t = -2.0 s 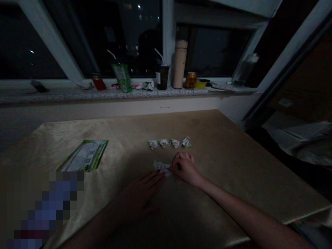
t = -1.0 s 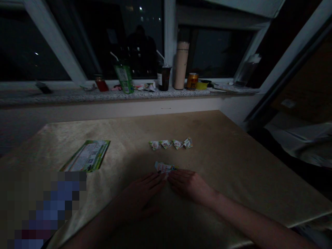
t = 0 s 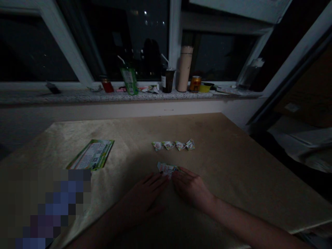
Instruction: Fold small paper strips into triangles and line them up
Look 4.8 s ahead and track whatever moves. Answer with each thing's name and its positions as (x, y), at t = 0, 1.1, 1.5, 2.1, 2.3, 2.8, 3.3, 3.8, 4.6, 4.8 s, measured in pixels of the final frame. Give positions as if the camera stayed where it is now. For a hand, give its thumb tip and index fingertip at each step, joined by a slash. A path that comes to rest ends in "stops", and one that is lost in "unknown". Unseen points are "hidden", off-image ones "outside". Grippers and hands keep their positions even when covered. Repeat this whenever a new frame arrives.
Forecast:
printed white and green paper strip: (167, 169) (165, 169) (167, 170) (168, 172) (168, 170) (169, 177) (168, 176) (165, 174) stops
left hand: (163, 208)/(171, 181) (163, 208)/(171, 182) (161, 204)/(170, 182) (158, 203)/(169, 183) (158, 198)/(166, 179) (161, 182)/(167, 171) (160, 183)/(166, 175) (159, 180)/(163, 179) (163, 175)/(161, 172) (162, 173)/(160, 171)
right hand: (175, 183)/(170, 181) (176, 189)/(169, 183) (179, 181)/(173, 180) (183, 180)/(176, 179) (181, 186)/(174, 183) (176, 186)/(171, 178) (173, 185)/(173, 177) (169, 186)/(169, 176) (168, 174)/(172, 172) (168, 173)/(172, 172)

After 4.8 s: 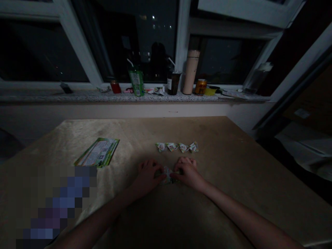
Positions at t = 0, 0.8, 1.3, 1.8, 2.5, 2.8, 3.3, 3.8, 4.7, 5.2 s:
left hand: (165, 174)/(163, 172) (162, 174)/(162, 170) (164, 199)/(171, 181) (170, 210)/(169, 183) (168, 206)/(167, 183) (168, 208)/(167, 184) (169, 210)/(167, 184) (171, 209)/(166, 181) (167, 203)/(172, 178) (161, 179)/(165, 167)
right hand: (170, 174)/(175, 173) (172, 185)/(167, 181) (172, 184)/(167, 181) (173, 183)/(167, 181) (174, 184)/(167, 180) (178, 196)/(169, 180) (182, 184)/(173, 176) (182, 182)/(174, 177) stops

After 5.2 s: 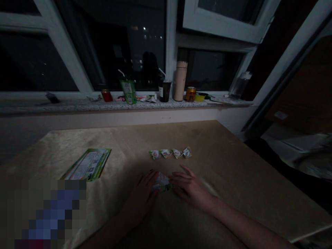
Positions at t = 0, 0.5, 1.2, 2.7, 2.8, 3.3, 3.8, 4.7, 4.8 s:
left hand: (156, 188)/(160, 175) (153, 191)/(163, 183) (161, 211)/(170, 186) (165, 220)/(173, 189) (165, 221)/(173, 190) (165, 222)/(173, 191) (164, 223)/(173, 191) (152, 202)/(162, 190) (152, 199)/(160, 188)
right hand: (175, 191)/(167, 185) (172, 184)/(172, 183) (173, 190)/(166, 186) (172, 186)/(173, 178) (172, 187)/(173, 179) (171, 186)/(172, 180) (167, 179)/(162, 169) (169, 183)/(164, 179) (169, 187)/(164, 180)

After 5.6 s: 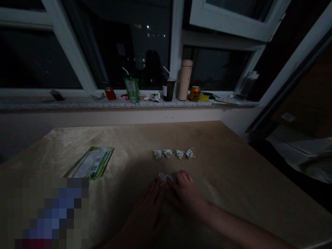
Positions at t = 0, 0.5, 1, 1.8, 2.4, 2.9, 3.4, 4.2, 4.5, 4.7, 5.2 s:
printed white and green paper strip: (165, 178) (167, 179) (167, 181) (167, 181) (165, 180) (166, 180) (166, 182) (169, 185) (167, 187) (165, 186) (166, 183)
left hand: (166, 213)/(167, 186) (164, 217)/(168, 187) (164, 216)/(171, 188) (167, 223)/(171, 188) (168, 225)/(172, 187) (168, 225)/(173, 188) (169, 227)/(172, 188) (163, 203)/(170, 184) (160, 195)/(166, 188) (160, 197)/(164, 188) (161, 191)/(161, 191)
right hand: (168, 196)/(165, 182) (175, 183)/(170, 177) (173, 183)/(171, 182) (177, 184)/(171, 177) (176, 195)/(167, 188) (179, 194)/(170, 186) (181, 200)/(174, 193) (175, 199)/(174, 189) (174, 194)/(171, 190) (174, 191)/(172, 192) (173, 190)/(173, 189)

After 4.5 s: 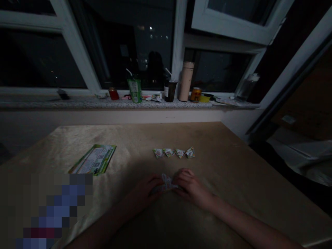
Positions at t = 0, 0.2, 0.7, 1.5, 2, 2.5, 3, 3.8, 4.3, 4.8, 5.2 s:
printed white and green paper strip: (167, 184) (165, 183) (165, 181) (167, 179) (167, 178) (164, 175) (162, 176) (162, 176) (164, 176) (164, 176) (166, 178)
left hand: (160, 191)/(165, 186) (160, 193)/(164, 185) (161, 188)/(161, 188) (164, 181)/(163, 183) (166, 180)/(160, 182) (166, 179)/(160, 183) (156, 183)/(160, 176) (170, 222)/(168, 188) (166, 216)/(164, 186) (170, 219)/(166, 184) (166, 216)/(164, 184)
right hand: (173, 191)/(171, 187) (174, 189)/(171, 189) (172, 187)/(172, 186) (173, 179)/(174, 181) (174, 179)/(175, 177) (170, 189)/(162, 186) (170, 189)/(164, 187) (172, 189)/(164, 188) (172, 190)/(163, 187) (175, 188)/(167, 186) (181, 191)/(171, 185)

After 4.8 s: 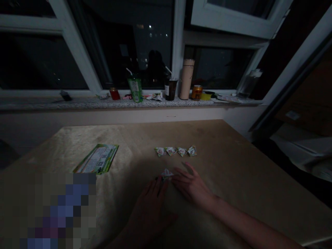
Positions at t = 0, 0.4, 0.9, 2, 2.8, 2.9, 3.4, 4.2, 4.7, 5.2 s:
printed white and green paper strip: (167, 174) (168, 176) (168, 176) (168, 175) (168, 177) (167, 178) (168, 178) (165, 179) (167, 180) (169, 186)
left hand: (173, 216)/(168, 181) (169, 214)/(166, 182) (168, 212)/(164, 183) (168, 217)/(163, 184) (164, 180)/(169, 168) (165, 180)/(169, 167) (164, 180)/(168, 171) (163, 183)/(167, 173) (163, 182)/(169, 179) (162, 189)/(174, 182)
right hand: (178, 185)/(170, 184) (183, 189)/(174, 182) (184, 187)/(174, 181) (181, 189)/(172, 183) (181, 192)/(171, 182) (181, 193)/(171, 184) (181, 193)/(171, 184) (175, 185)/(172, 178) (172, 182)/(174, 181) (174, 184)/(176, 182)

